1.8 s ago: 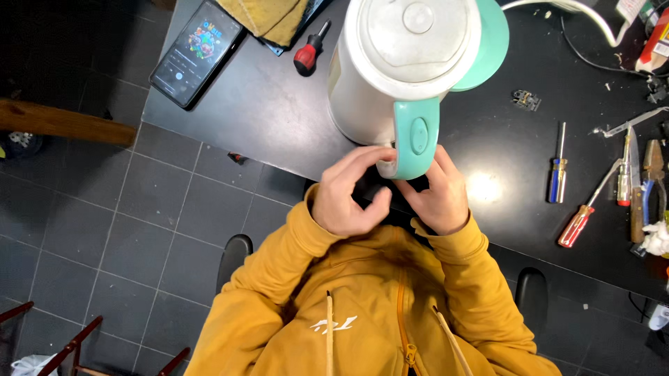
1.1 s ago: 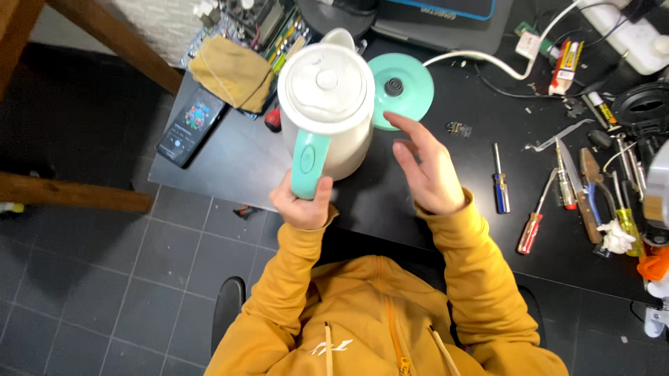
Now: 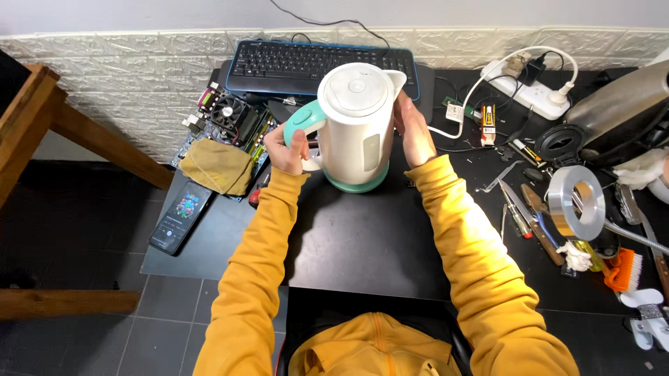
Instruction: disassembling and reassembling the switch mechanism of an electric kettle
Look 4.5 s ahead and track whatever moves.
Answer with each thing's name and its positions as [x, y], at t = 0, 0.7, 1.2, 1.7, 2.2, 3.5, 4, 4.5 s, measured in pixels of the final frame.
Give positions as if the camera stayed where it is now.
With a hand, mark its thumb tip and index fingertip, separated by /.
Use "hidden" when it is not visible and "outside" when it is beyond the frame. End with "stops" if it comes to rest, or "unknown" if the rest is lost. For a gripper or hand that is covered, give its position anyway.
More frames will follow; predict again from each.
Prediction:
black switch body with metal contacts: [416, 183] [416, 183] [416, 183] [416, 183] [416, 183] [402, 206] [400, 212] [398, 214]
left hand: [302, 126]/[304, 154] [294, 134]/[299, 157] [301, 137]/[302, 158] [301, 132]/[301, 117] [302, 129]/[274, 101] [395, 221]/[403, 191] stops
right hand: [403, 94]/[386, 78] [390, 105]/[377, 83] [392, 115]/[379, 90] [420, 150]/[424, 127] [431, 202]/[434, 171] [413, 219]/[414, 186] [468, 228]/[471, 223] [471, 237]/[479, 232]

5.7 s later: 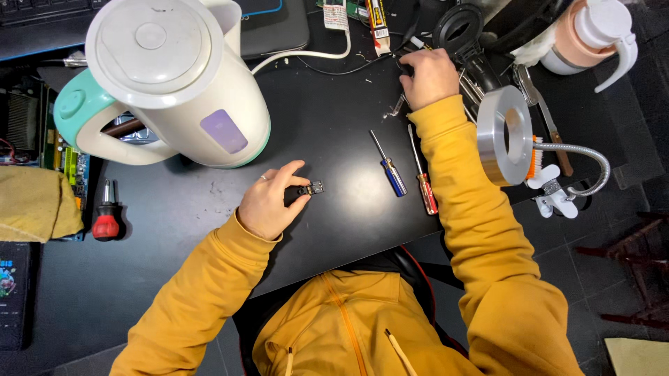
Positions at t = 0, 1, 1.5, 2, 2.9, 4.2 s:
blue-handled screwdriver: [389, 167] [389, 167] [389, 167] [362, 154] [390, 174] [380, 133]
left hand: [305, 195]/[302, 166] [302, 203]/[305, 167] [304, 196]/[302, 166] [306, 167]/[329, 142] [314, 169]/[320, 145] [306, 198]/[304, 158]
right hand: [405, 77]/[403, 61] [328, 175]/[309, 147] [391, 157]/[390, 157] [357, 171]/[358, 177] [549, 279]/[551, 256] [396, 149]/[387, 147]

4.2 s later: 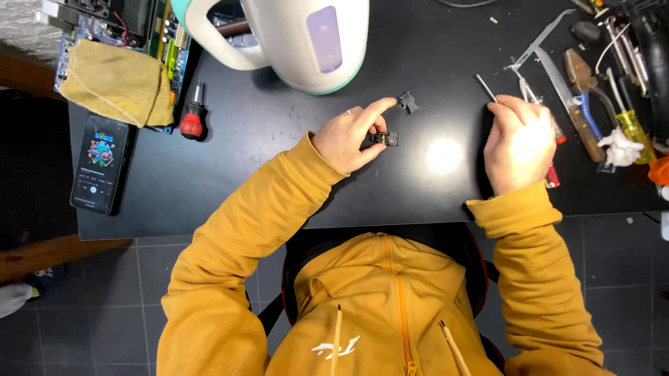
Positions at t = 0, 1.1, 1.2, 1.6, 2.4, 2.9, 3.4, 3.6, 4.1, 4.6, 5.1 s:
black switch body with metal contacts: [385, 138] [368, 163] [368, 163] [372, 162] stops
black plastic switch lever: [409, 102] [398, 123] [400, 121] [395, 155] [410, 177] [430, 155] stops
blue-handled screwdriver: [488, 91] [504, 114] stops
left hand: [381, 147]/[393, 102] [365, 173]/[374, 133] [366, 173]/[375, 133] [370, 171]/[375, 134] [366, 174]/[378, 136] [384, 129]/[396, 123] [381, 132]/[383, 132] [378, 132]/[379, 135] [382, 135]/[377, 129] [378, 133]/[379, 132] [376, 137]/[379, 129]
right hand: [501, 113]/[491, 109] [400, 129]/[401, 103] [403, 128]/[405, 103] [409, 130]/[412, 118] [404, 181]/[404, 163] [425, 168]/[442, 142] [428, 166]/[444, 145] [427, 166]/[443, 146] [428, 164]/[442, 146] [432, 170]/[443, 142] [434, 165]/[444, 140]

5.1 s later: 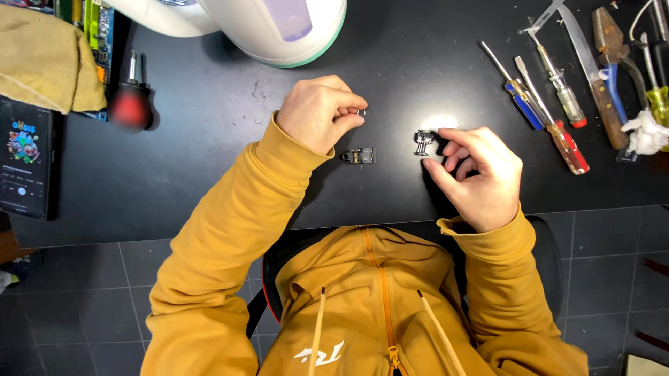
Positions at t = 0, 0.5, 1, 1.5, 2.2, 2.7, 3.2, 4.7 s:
small curved metal spring: [362, 112] [362, 112] [366, 112] [368, 114] [373, 118] [374, 117] [374, 115] [386, 142]
left hand: [360, 119]/[363, 110] [361, 122]/[364, 108] [361, 120]/[366, 104] [362, 119]/[368, 109] [367, 109]/[378, 106] [371, 119]/[380, 113] [370, 121]/[376, 114] [385, 136]/[388, 129]
right hand: [429, 156]/[441, 126] [428, 156]/[445, 123] [437, 150]/[443, 127] [435, 150]/[441, 127] [434, 151]/[440, 128] [433, 152]/[439, 129] [433, 151]/[439, 128] [399, 155]/[398, 138]

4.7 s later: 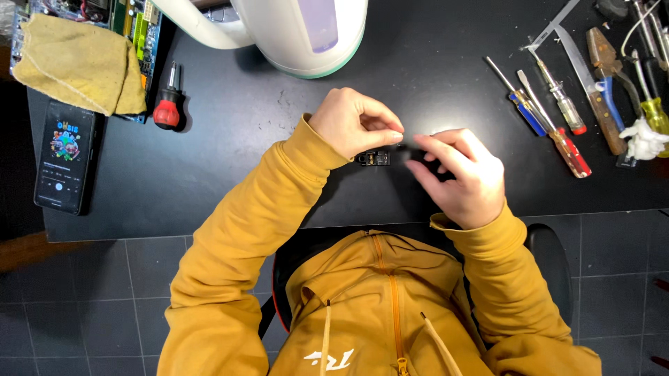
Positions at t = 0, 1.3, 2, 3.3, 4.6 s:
small curved metal spring: [401, 142] [423, 146] hidden [421, 147] hidden
left hand: [400, 137]/[403, 130] [416, 148]/[414, 130] [408, 139]/[411, 142] [416, 143]/[417, 143] [407, 164]/[399, 168]
right hand: [414, 154]/[414, 137] [421, 152]/[417, 144] [425, 148]/[424, 146] [432, 146]/[429, 148] [411, 171]/[409, 161]

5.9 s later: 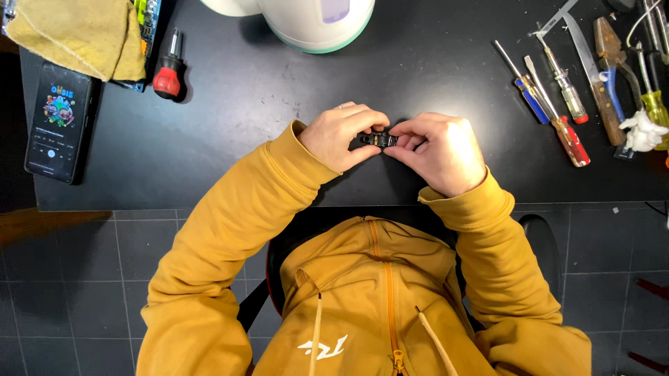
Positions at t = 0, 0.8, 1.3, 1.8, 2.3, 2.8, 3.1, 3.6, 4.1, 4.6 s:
left hand: [380, 149]/[390, 125] [383, 153]/[385, 131] [384, 140]/[385, 141] [380, 139]/[397, 136] [381, 144]/[394, 137] [379, 144]/[392, 138] [380, 146]/[391, 138] stops
right hand: [395, 149]/[394, 133] [392, 148]/[390, 132] [393, 147]/[389, 131] [392, 145]/[391, 133] [391, 147]/[389, 135] [393, 148]/[389, 136] [394, 147]/[391, 136] [392, 149]/[390, 136] [393, 150]/[391, 138] [441, 145]/[444, 123]

